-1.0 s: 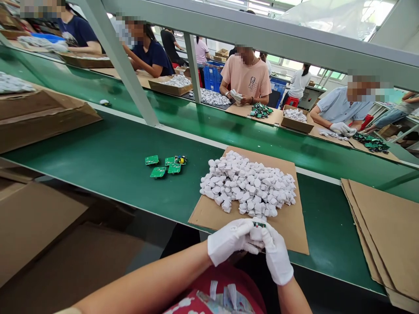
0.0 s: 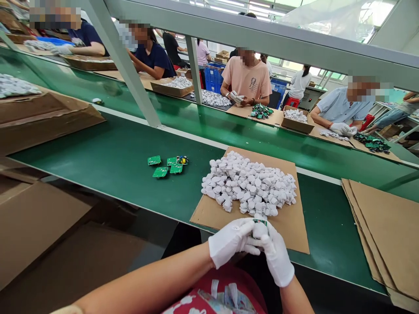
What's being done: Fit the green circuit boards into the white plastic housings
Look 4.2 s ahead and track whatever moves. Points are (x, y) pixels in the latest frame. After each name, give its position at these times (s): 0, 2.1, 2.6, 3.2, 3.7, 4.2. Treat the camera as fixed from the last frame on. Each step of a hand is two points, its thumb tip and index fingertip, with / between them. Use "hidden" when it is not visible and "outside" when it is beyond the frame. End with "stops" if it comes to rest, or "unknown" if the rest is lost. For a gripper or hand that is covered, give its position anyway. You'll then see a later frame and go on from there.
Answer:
green circuit board: (260, 222) (176, 122) stops
white plastic housing: (260, 229) (175, 120) stops
green circuit board: (176, 168) (176, 168) (177, 169) (193, 186) (245, 228) (246, 229)
left hand: (258, 222)/(264, 228) (186, 153)/(189, 152) (174, 177)/(177, 166) (191, 178)/(199, 183) (249, 225)/(248, 226) (250, 227)/(249, 226)

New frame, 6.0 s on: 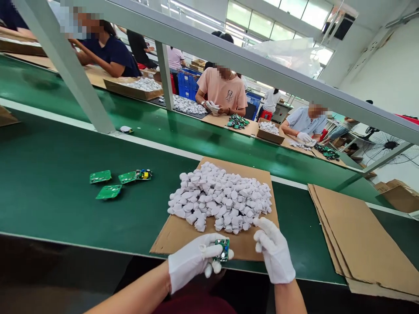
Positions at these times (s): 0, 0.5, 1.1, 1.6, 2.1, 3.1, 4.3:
green circuit board: (221, 249) (222, 248) (225, 249) (227, 250) (233, 241) (231, 243) (230, 242)
white plastic housing: (259, 243) (256, 242) hidden hidden hidden (241, 245) (235, 249)
left hand: (227, 247)/(225, 246) (229, 245)/(228, 246) (231, 246)/(232, 244) (233, 247)/(232, 245) (237, 244)/(241, 236) (233, 249)/(240, 237) (236, 254)/(241, 230)
right hand: (262, 230)/(261, 224) (262, 238)/(261, 229) (257, 241)/(254, 238) (260, 239)/(250, 248) (256, 238)/(249, 239) (242, 245)/(243, 236) (240, 248)/(237, 239)

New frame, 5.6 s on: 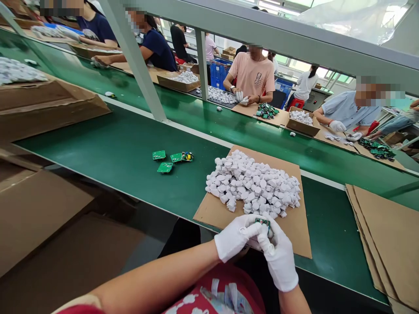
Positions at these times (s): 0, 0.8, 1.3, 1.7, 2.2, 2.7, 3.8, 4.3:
green circuit board: (264, 227) (260, 225) (257, 236) (257, 236) (257, 233) (262, 227) (266, 231) (264, 227)
left hand: (267, 225)/(269, 230) (267, 231)/(270, 230) (260, 229)/(266, 229) (261, 229)/(262, 237) (263, 230)/(266, 233) (267, 229)/(265, 234) (267, 230)/(265, 244) (267, 229)/(266, 233)
right hand: (260, 231)/(264, 212) (265, 230)/(261, 217) (265, 232)/(264, 212) (262, 233)/(257, 213) (268, 228)/(260, 211) (263, 228)/(258, 215) (262, 232)/(260, 220) (265, 228)/(258, 217)

